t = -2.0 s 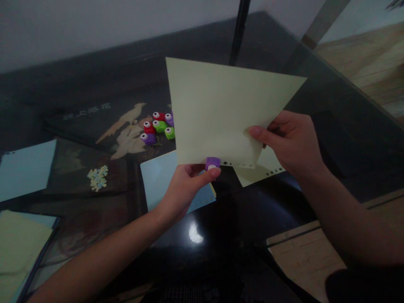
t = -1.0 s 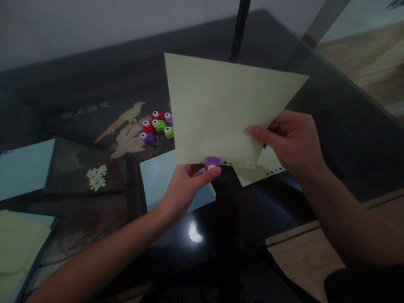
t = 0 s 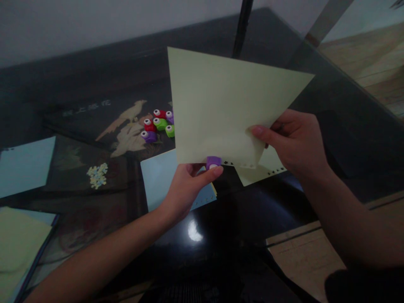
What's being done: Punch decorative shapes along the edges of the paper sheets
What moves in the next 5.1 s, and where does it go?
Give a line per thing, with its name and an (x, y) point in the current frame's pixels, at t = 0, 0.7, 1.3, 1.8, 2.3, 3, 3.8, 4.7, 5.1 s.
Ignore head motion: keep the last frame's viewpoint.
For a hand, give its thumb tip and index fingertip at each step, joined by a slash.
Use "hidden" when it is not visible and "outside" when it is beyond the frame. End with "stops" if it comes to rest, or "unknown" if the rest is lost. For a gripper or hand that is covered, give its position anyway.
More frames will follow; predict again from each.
pale green paper sheet: (226, 107) (226, 108) (224, 113) (228, 120) (234, 113) (240, 105) (298, 55) (321, 43) (331, 35)
purple craft punch: (214, 162) (218, 166) (217, 164) (218, 162) (220, 165) (218, 173) (210, 157) (221, 72) (217, 91)
left hand: (223, 168)/(219, 158) (227, 170)/(222, 161) (228, 166)/(219, 151) (227, 164)/(224, 161) (230, 170)/(226, 160) (216, 183)/(226, 157) (211, 161)/(214, 144) (221, 85)/(219, 77) (216, 97)/(213, 90)
right hand: (248, 130)/(249, 128) (249, 129)/(250, 126) (247, 130)/(248, 126) (248, 128)/(246, 124) (253, 121)/(251, 120) (256, 117)/(261, 118) (306, 83)/(305, 86) (331, 72)/(324, 80) (339, 69)/(332, 79)

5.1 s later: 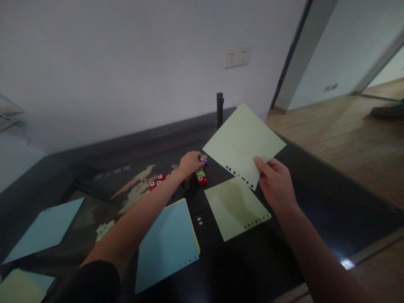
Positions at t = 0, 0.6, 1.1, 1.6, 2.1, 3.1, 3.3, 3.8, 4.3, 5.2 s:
pale green paper sheet: (244, 144) (243, 146) (242, 147) (214, 180) (221, 195) (234, 208) (233, 209) (231, 205) (230, 205) (232, 209)
left hand: (204, 162)/(202, 157) (204, 163)/(203, 158) (204, 160)/(204, 156) (195, 157)/(199, 157) (199, 180)/(201, 172) (212, 193)/(212, 188) (212, 193)/(213, 187) (242, 238)/(248, 227) (241, 230)/(247, 226) (245, 237)/(249, 233)
right hand: (254, 158)/(255, 161) (253, 158)/(254, 162) (252, 159)/(253, 162) (230, 177)/(230, 178) (236, 178)/(238, 169) (248, 193)/(247, 184) (248, 190)/(246, 183) (233, 179)/(231, 178) (234, 178)/(233, 180) (228, 184)/(227, 186)

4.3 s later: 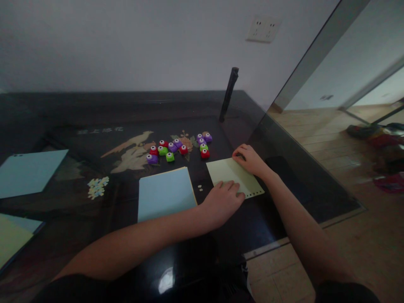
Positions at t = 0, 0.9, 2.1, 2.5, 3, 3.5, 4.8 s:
pale green paper sheet: (234, 177) (235, 180) (240, 185) (240, 185) (238, 181) stops
left hand: (237, 199)/(241, 197) (240, 204)/(243, 202) (226, 175)/(228, 154) (231, 185)/(238, 171) (236, 211)/(243, 196) (236, 209)/(242, 198) (213, 179)/(221, 173)
right hand: (235, 157)/(233, 158) (229, 161)/(227, 163) (249, 157)/(244, 157) (246, 157)/(243, 156) (239, 164)/(238, 161) (238, 164)/(239, 161) (243, 154)/(244, 153)

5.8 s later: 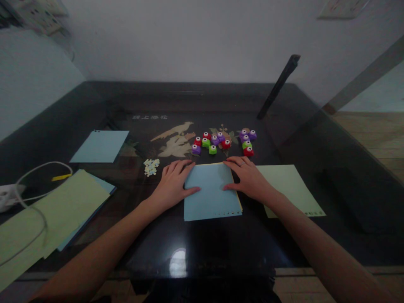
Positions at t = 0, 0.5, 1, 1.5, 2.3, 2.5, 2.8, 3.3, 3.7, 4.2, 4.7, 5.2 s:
light blue paper sheet: (212, 191) (212, 191) (216, 190) (222, 197) (211, 179) (199, 165) (200, 166) (200, 166) (200, 167) (209, 171) (221, 167) (227, 153)
red craft punch: (226, 144) (226, 144) (226, 144) (226, 144) (226, 144) (226, 144) (226, 144) (227, 144) (226, 147) (263, 169) (265, 183) (252, 190)
left hand: (198, 187)/(196, 164) (198, 188)/(196, 163) (190, 169)/(186, 157) (204, 197)/(193, 210) (199, 182)/(194, 186) (193, 172)/(188, 180) (193, 173)/(188, 182) (193, 174)/(189, 183) (193, 173)/(189, 180) (206, 185)/(203, 182) (216, 187)/(212, 205) (212, 174)/(205, 192)
right hand: (223, 187)/(223, 162) (228, 175)/(226, 169) (232, 170)/(234, 168) (234, 171)/(236, 168) (236, 155)/(233, 159) (233, 147)/(229, 145) (225, 145)/(223, 139) (226, 147)/(222, 142) (225, 151)/(221, 147) (255, 176)/(252, 163) (265, 191)/(257, 178) (250, 201)/(246, 190)

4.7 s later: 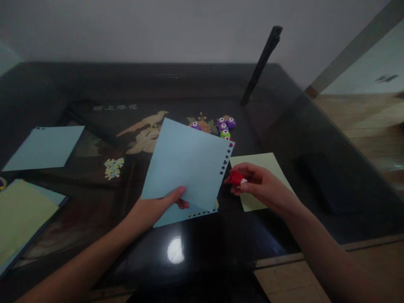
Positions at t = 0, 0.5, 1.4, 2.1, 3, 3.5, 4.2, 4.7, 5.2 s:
light blue paper sheet: (188, 165) (195, 148) (210, 141) (215, 141) stops
red craft punch: (237, 178) (221, 185) (222, 182) (222, 180) (223, 177) stops
left hand: (185, 187)/(182, 206) (181, 172)/(173, 194) (190, 160)/(179, 181) (194, 166)/(183, 185) stops
right hand: (236, 188)/(231, 173) (220, 200)/(219, 187) (217, 195)/(221, 186) (218, 191)/(220, 189) (219, 187)/(222, 187) (220, 186)/(222, 186) (220, 185)/(222, 187) stops

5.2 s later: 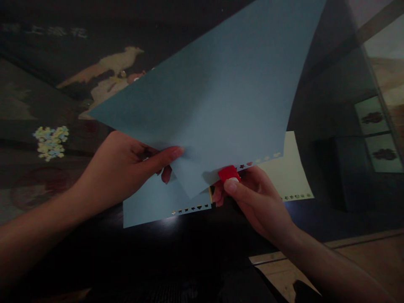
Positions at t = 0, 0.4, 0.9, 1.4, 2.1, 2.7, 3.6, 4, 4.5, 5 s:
light blue paper sheet: (221, 104) (221, 103) (221, 103) (223, 102) (212, 115) (207, 103) (193, 83) (194, 89) (181, 94) (150, 76)
red craft punch: (229, 176) (230, 175) (231, 175) (232, 173) (232, 173) (233, 173) (240, 183) (243, 180) (245, 173) (278, 130)
left hand: (179, 151)/(162, 180) (180, 152)/(161, 180) (182, 153)/(163, 180) (183, 150)/(165, 179) (185, 155)/(173, 180) (181, 147)/(171, 177) (170, 134)/(159, 166) (170, 136)/(161, 167) (162, 125)/(153, 153) (129, 108)/(124, 130)
right hand: (223, 182)/(224, 181) (225, 181)/(225, 180) (226, 179)/(227, 183) (225, 176)/(228, 178) (228, 177)/(228, 181) (224, 182)/(221, 176) (236, 197)/(222, 160) (240, 195)/(236, 171) (245, 186)/(236, 159) (270, 137)/(278, 122)

